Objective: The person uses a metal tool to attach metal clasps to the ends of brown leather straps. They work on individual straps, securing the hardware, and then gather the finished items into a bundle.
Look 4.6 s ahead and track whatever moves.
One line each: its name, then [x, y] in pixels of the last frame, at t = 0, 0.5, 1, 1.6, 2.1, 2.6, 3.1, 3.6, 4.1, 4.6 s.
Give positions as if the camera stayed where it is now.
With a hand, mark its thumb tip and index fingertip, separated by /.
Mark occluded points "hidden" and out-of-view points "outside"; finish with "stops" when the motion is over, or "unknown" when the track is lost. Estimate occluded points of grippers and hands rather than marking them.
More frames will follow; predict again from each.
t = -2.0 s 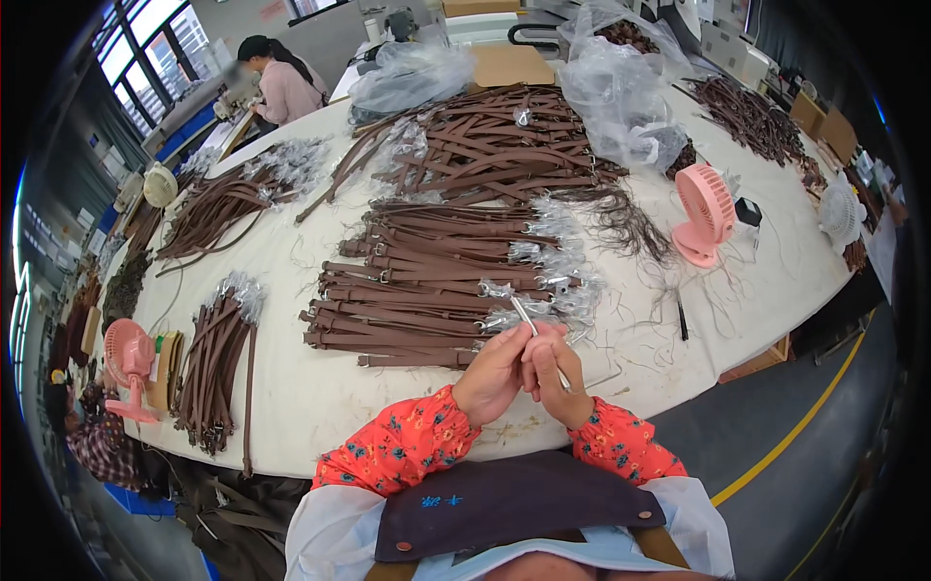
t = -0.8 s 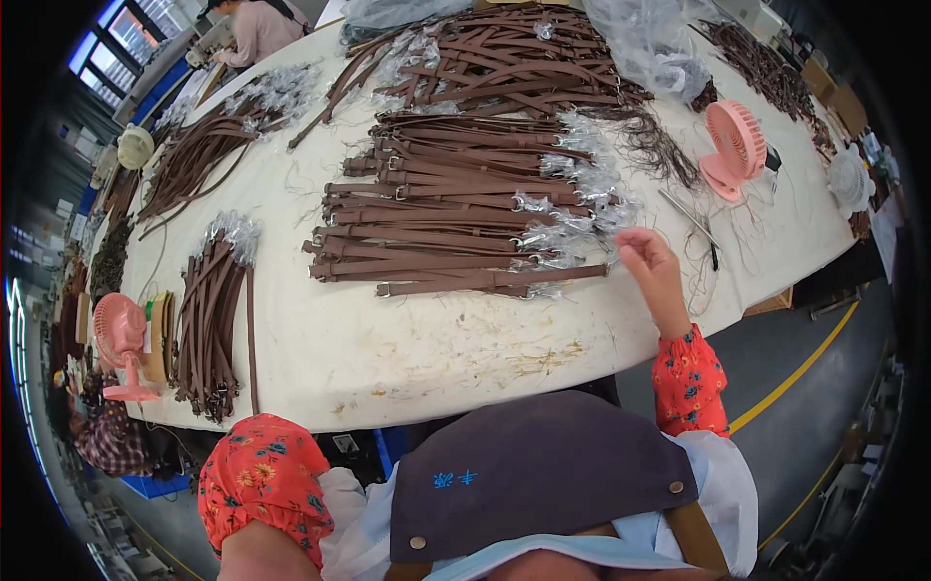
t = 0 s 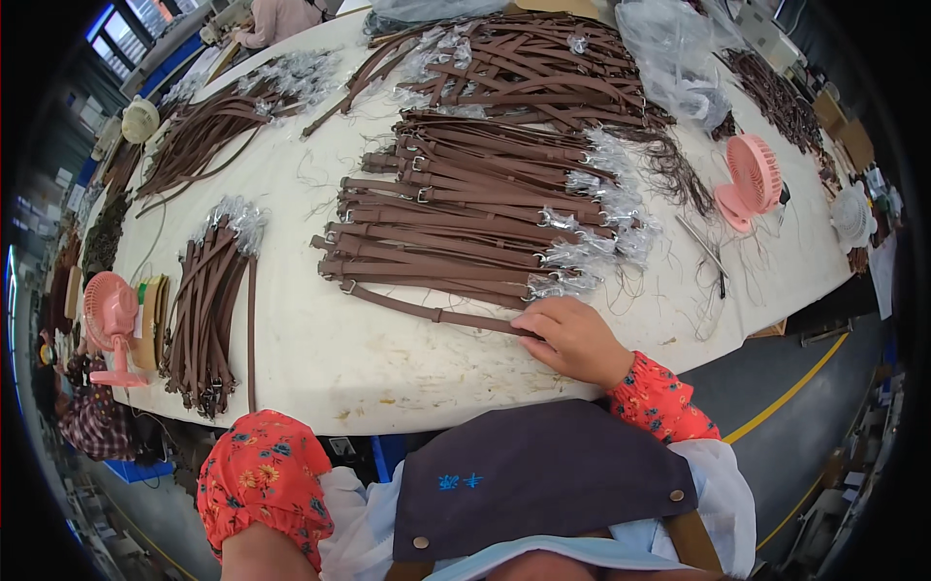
bundle of brown leather straps: [458, 244] [461, 247] [457, 321] [467, 342] [464, 329] [451, 302] [446, 267] stops
right hand: [526, 341]/[522, 324] [512, 305]/[498, 261] [548, 296]/[539, 262] [556, 284]/[543, 270] [531, 237]/[529, 188] [506, 233]/[508, 198] [500, 236]/[495, 199] [445, 238]/[445, 203] [439, 201]/[450, 184] [420, 244]/[422, 238]

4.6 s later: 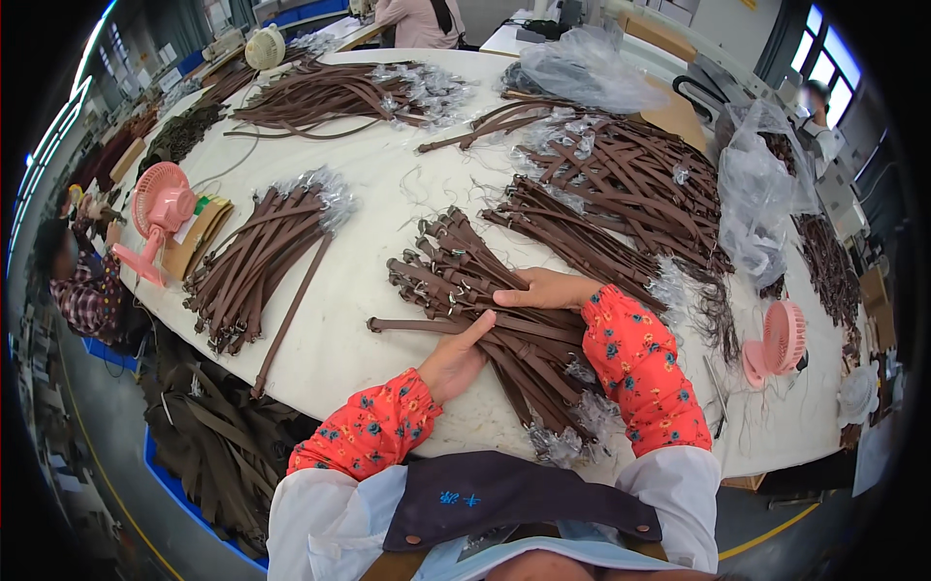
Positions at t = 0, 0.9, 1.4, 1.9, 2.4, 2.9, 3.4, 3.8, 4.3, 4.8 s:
bundle of brown leather straps: [498, 320] [585, 232] [591, 190] [582, 191] [536, 198] [520, 198] [461, 144] [456, 168] [528, 224] [565, 248]
brown leather strap with buckle: hidden [577, 360] [586, 354] [597, 347] [515, 376] [515, 376] [451, 374] [719, 231] [684, 284] hidden
left hand: [490, 312]/[499, 300] [602, 251]/[594, 186] [616, 200]/[614, 136] [609, 212]/[615, 154] [553, 224]/[558, 171] [552, 206]/[542, 159] [495, 126]/[467, 82] [490, 166]/[475, 128] [565, 236]/[560, 183] [578, 281]/[590, 214]
right hand: [496, 299]/[491, 293] [572, 255]/[567, 213] [591, 177]/[617, 114] [598, 178]/[599, 146] [534, 181]/[538, 141] [564, 208]/[560, 176] [491, 387]/[486, 378] [668, 321]/[659, 273] [600, 242]/[593, 204] [561, 251]/[563, 187]

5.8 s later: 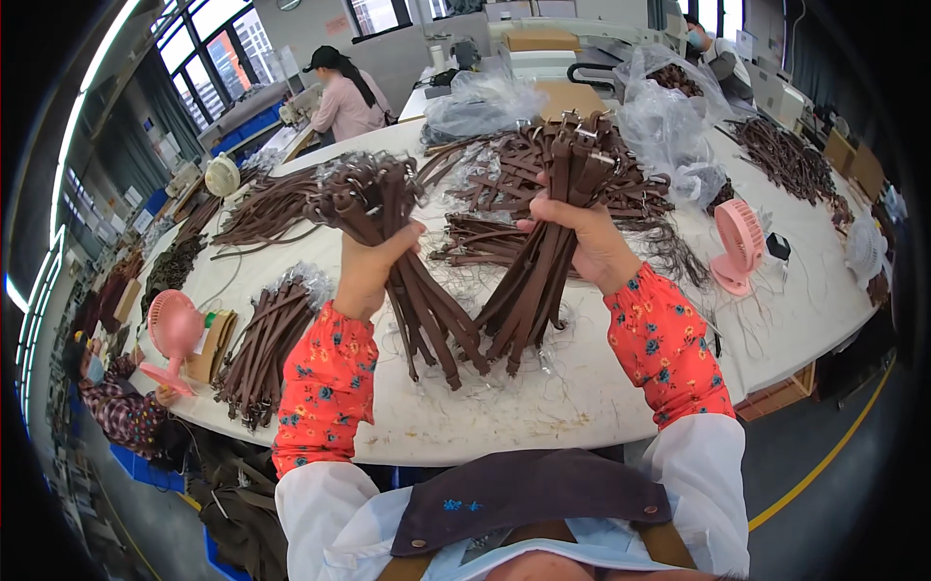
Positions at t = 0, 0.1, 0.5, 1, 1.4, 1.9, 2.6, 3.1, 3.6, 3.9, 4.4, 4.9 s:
bundle of brown leather straps: [396, 261] [376, 251] [385, 197] [381, 198] [343, 186] [349, 177] [302, 173] [314, 186] [354, 179] [355, 207] [464, 241] [439, 228]
small bundle of brown leather straps: [553, 232] [576, 215] [585, 155] [622, 169] [637, 156] [626, 152] [651, 147] [636, 141] [619, 153] [573, 158] hidden hidden
left hand: [413, 228]/[408, 214] [386, 204]/[379, 194] [371, 148]/[383, 141] [382, 160]/[389, 160] [327, 128]/[345, 123] [364, 144]/[366, 145] [255, 129]/[286, 114] [288, 130]/[311, 127] [373, 138]/[383, 141] [362, 163]/[370, 153] [459, 240]/[468, 203] [457, 242]/[451, 208]
right hand: [539, 203]/[538, 181] [560, 175]/[560, 164] [565, 120]/[550, 113] [608, 128]/[590, 107] [631, 103]/[611, 78] [611, 96]/[603, 81] [670, 74]/[648, 62] [633, 89]/[624, 73] [603, 95]/[589, 89] [528, 120]/[518, 104] [444, 217]/[439, 210] [407, 228]/[425, 191]

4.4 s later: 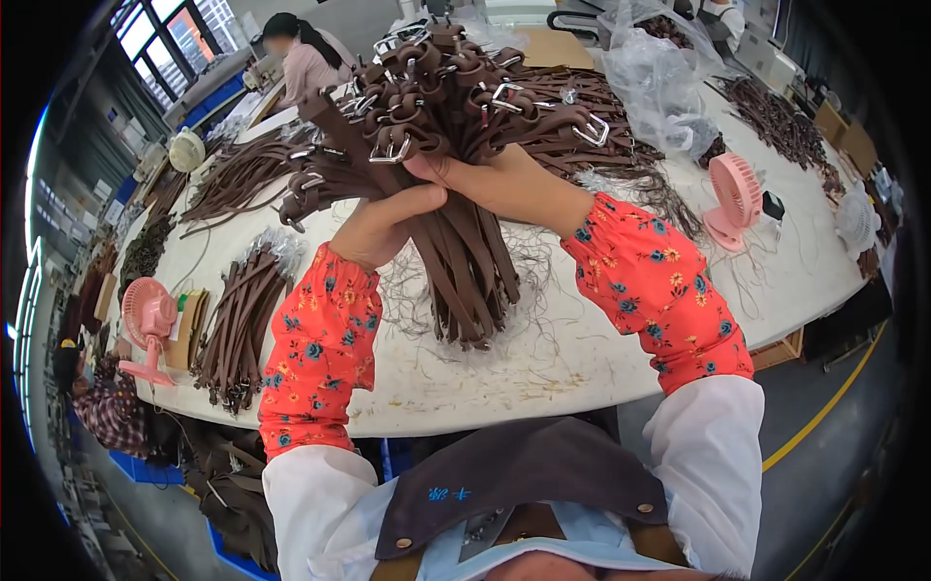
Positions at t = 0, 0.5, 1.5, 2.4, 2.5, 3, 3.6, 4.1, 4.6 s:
bundle of brown leather straps: [439, 189] [411, 175] [370, 223] [353, 229] [350, 232] [349, 234] stops
brown leather strap with buckle: hidden hidden [547, 217] [575, 169] [534, 194] [499, 234] [499, 245] [515, 216] [439, 144]
left hand: [434, 188]/[442, 147] [432, 190]/[424, 153] [365, 209]/[381, 180] [345, 234]/[364, 207] [352, 237]/[373, 207] [350, 245]/[373, 214] [354, 250]/[378, 221] [350, 250]/[372, 220] [348, 255]/[369, 226]
right hand: [415, 161]/[410, 156] [372, 177]/[393, 136] [524, 102]/[522, 127] [533, 84]/[531, 92] [474, 113]/[478, 112] [400, 199]/[430, 222] [388, 205]/[394, 238] [423, 140]/[441, 146] [426, 163]/[441, 168]

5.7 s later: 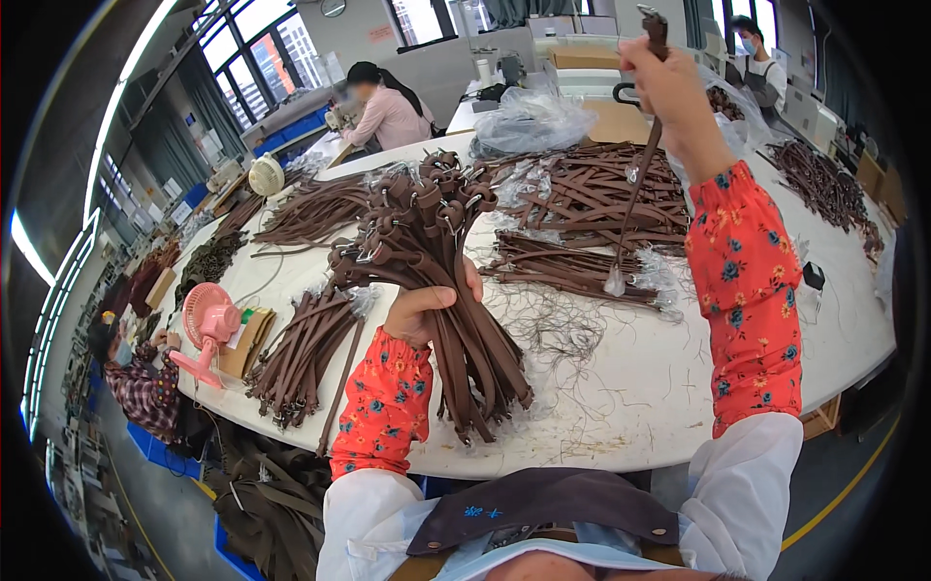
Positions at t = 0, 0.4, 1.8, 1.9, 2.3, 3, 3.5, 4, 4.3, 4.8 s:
bundle of brown leather straps: [444, 290] [439, 288] [492, 266] [487, 261] [412, 222] [377, 210] [379, 225] [382, 237] [404, 256] [410, 285]
brown leather strap with buckle: [643, 163] [677, 226] hidden hidden hidden hidden hidden hidden hidden hidden
left hand: [449, 296]/[467, 277] [442, 281]/[457, 262] [506, 257]/[498, 231] [501, 256]/[492, 229] [367, 136]/[374, 125] [326, 112]/[330, 109] [328, 133]/[333, 132] [342, 152]/[347, 149] [364, 189]/[375, 172] [376, 247]/[379, 216]
right hand: [613, 48]/[619, 71] [593, 137]/[618, 162] [490, 183]/[471, 182] [502, 189]/[477, 188] [536, 285]/[495, 296] [618, 292]/[618, 316] [585, 317]/[588, 341] [554, 354]/[558, 352] [606, 261]/[596, 284] [639, 308]/[645, 310]

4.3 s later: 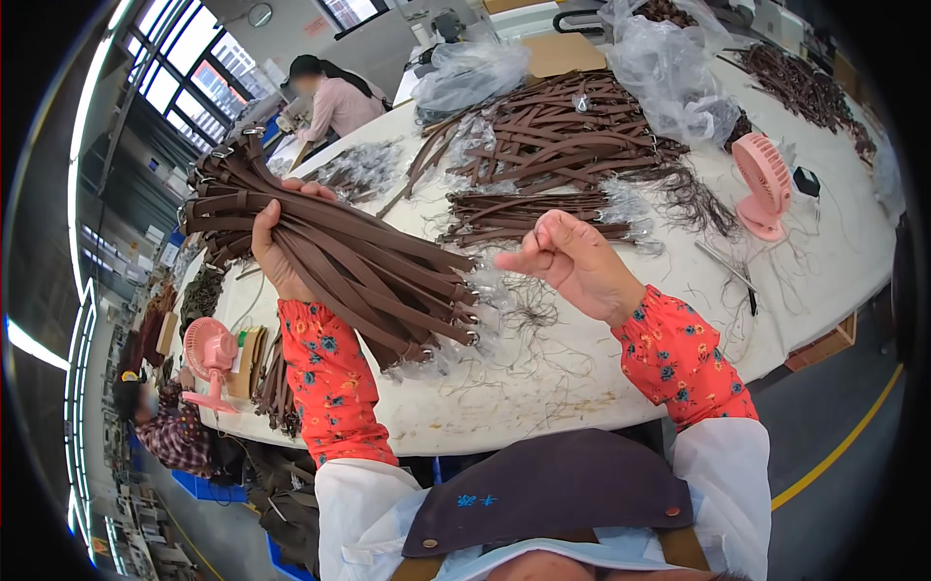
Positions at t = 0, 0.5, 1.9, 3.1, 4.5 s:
bundle of brown leather straps: [335, 254] [359, 276] [383, 291] stops
left hand: [276, 205]/[286, 183] [315, 250]/[314, 217] [331, 258]/[341, 240] [318, 281]/[331, 259] [323, 283]/[337, 259]
right hand: [550, 208]/[542, 236] [592, 257]/[602, 257] [616, 310]/[612, 306] outside [461, 241]/[469, 255]

